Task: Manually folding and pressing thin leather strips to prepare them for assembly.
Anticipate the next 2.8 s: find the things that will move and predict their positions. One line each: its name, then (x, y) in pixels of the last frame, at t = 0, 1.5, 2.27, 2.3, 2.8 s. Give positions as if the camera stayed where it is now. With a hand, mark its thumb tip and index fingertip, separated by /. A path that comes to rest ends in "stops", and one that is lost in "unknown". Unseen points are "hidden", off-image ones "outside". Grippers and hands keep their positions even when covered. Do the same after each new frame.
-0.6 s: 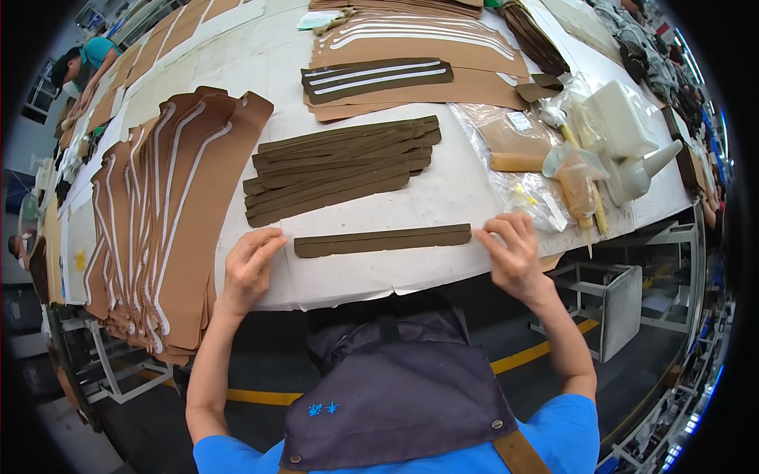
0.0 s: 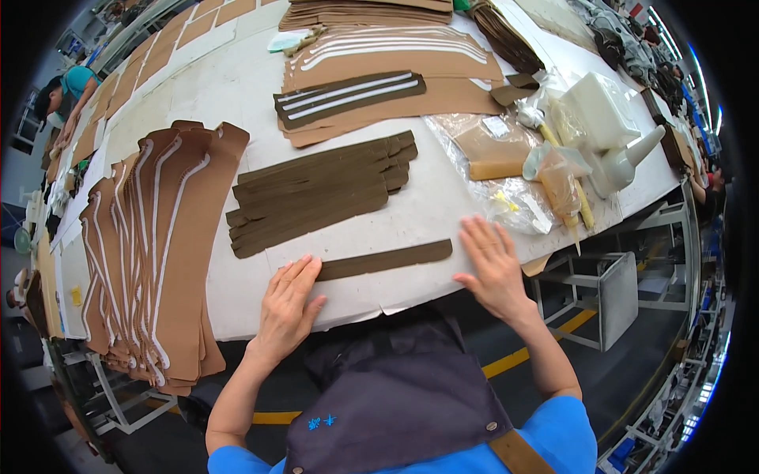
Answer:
dark olive leather strip with white tape: (353, 100) (532, 164) (365, 265) stops
left hand: (319, 295)/(317, 260) (353, 150)/(367, 178) (330, 272)/(328, 260) (334, 271)/(332, 261) (332, 277)/(340, 264)
right hand: (449, 281)/(460, 234) (526, 191)/(532, 176) (357, 262)/(353, 257) (357, 263)/(352, 258) (366, 268)/(355, 262)

